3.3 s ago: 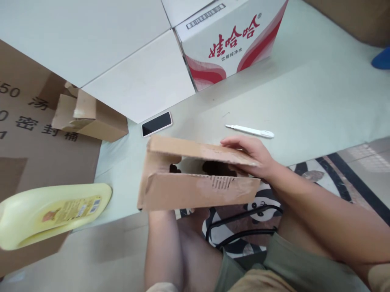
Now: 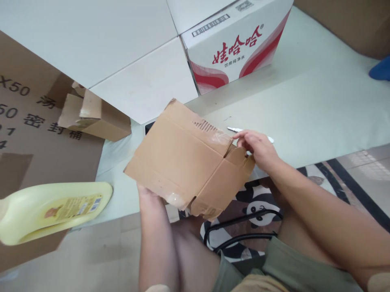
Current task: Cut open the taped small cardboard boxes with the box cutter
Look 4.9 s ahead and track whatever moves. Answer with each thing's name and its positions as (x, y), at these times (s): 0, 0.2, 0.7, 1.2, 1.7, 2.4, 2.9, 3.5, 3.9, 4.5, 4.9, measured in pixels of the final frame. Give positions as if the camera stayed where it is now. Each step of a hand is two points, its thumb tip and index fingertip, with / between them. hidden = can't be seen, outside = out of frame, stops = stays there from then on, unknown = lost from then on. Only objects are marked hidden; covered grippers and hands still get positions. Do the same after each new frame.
small brown cardboard box: (189, 161) (189, 160) (211, 132) outside hidden hidden (296, 22) stops
small brown cardboard box: (96, 117) (96, 117) (96, 117) (96, 117) (96, 117) (98, 132) (188, 172) (188, 167) (197, 170) (199, 159) (196, 158)
left hand: (140, 158)/(151, 160) (138, 160)/(148, 157) (139, 161)/(145, 157) (145, 160)/(153, 156) (124, 184)/(123, 181) (83, 203)/(87, 208) (104, 175)/(120, 160) (124, 161)/(143, 161) (149, 154)/(144, 147) (158, 153)/(163, 148) (155, 153)/(163, 149)
right hand: (242, 134)/(231, 140) (238, 134)/(233, 133) (255, 141)/(253, 136) (377, 21)/(365, 35) (165, 146)/(161, 143) (94, 157)/(101, 157) (199, 203)/(192, 192) (221, 173)/(222, 171) (214, 182)/(201, 157) (229, 151)/(217, 152) (227, 151)/(213, 149)

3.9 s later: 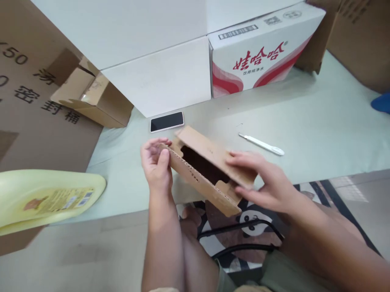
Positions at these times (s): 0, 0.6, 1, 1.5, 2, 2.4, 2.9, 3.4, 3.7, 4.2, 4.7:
small brown cardboard box: (207, 172) (207, 161) (204, 159) (200, 162) (210, 141) (200, 144) (185, 145) (187, 136) (166, 129) (199, 129) (218, 130)
white box cutter: (262, 144) (262, 144) (262, 144) (262, 144) (262, 144) (262, 144) (252, 138) (244, 154) (237, 171) (237, 143) (237, 143)
left hand: (167, 149)/(161, 141) (169, 149)/(175, 145) (167, 149)/(176, 146) (163, 150)/(174, 147) (167, 154)/(184, 152) (176, 155)/(185, 154) (165, 157)/(173, 151) (176, 151)/(182, 145) (161, 146)/(173, 136) (190, 150)/(196, 150) (231, 176)/(216, 155)
right hand: (234, 188)/(228, 159) (248, 157)/(231, 157) (246, 157)/(228, 153) (240, 158)/(227, 158) (237, 180)/(248, 139) (248, 156)/(240, 147) (265, 135)/(248, 146) (250, 153)/(251, 168) (243, 168)/(247, 180) (234, 170)/(236, 141) (253, 156)/(251, 136)

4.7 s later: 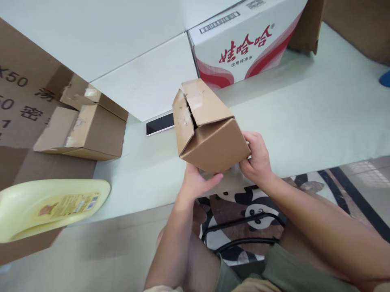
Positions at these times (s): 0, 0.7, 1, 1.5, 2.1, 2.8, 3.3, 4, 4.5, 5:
small brown cardboard box: (208, 128) (191, 129) (194, 128) (189, 130) (190, 130) (180, 145) (208, 165) (209, 170) (200, 168) (200, 168)
left hand: (220, 174)/(206, 154) (205, 161)/(178, 157) (208, 166)/(182, 153) (201, 171)/(176, 160) (195, 168)/(167, 155) (143, 166)/(152, 149) (160, 158)/(176, 155) (164, 161)/(180, 159) (158, 161)/(176, 156) (157, 161)/(176, 155)
right hand: (242, 152)/(235, 133) (224, 171)/(216, 152) (225, 169)/(218, 150) (221, 167)/(208, 154) (218, 167)/(204, 155) (229, 150)/(224, 145) (247, 139)/(238, 137) (244, 146)/(235, 136) (237, 151)/(229, 139) (237, 152)/(228, 139)

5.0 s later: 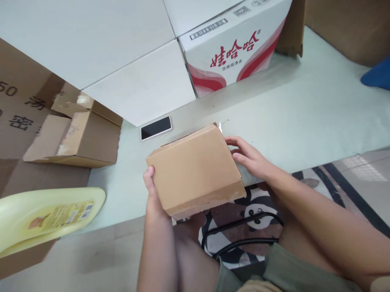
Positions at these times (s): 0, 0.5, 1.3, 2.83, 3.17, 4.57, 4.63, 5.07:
small brown cardboard box: (195, 171) (195, 171) (196, 171) (199, 173) (200, 173) (210, 157) (211, 159) (188, 141)
left hand: (152, 166)/(172, 160) (153, 166)/(172, 160) (154, 165)/(173, 161) (155, 163)/(173, 161) (154, 163)/(174, 162) (164, 172)/(175, 162) (167, 175)/(177, 163) (183, 167)/(178, 159)

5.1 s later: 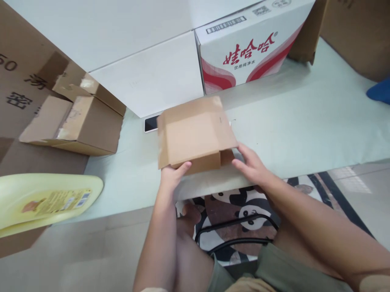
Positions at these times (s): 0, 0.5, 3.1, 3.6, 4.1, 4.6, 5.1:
small brown cardboard box: (196, 136) (205, 134) (203, 169) (188, 160) (186, 157) (227, 73) (245, 87)
right hand: (229, 159)/(225, 145) (226, 153)/(235, 139) (245, 140)/(235, 146) (244, 154)/(228, 154) (232, 154)/(228, 157) (267, 123)/(255, 126) (271, 121)/(263, 130)

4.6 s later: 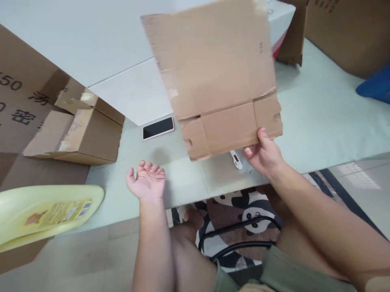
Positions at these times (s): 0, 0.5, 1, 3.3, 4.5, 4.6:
small brown cardboard box: (216, 81) (234, 93) (231, 107) (238, 123) outside outside
small brown cardboard box: (78, 136) (78, 136) (78, 136) (156, 147) (172, 157) (172, 157)
left hand: (127, 167)/(140, 165) (134, 165)/(144, 165) (137, 164)/(146, 164) (119, 169)/(105, 178) (140, 169)/(133, 171) (140, 169)/(132, 171)
right hand: (258, 126)/(247, 129) (261, 124)/(255, 132) (256, 134)/(259, 123) (265, 135)/(277, 126) unknown

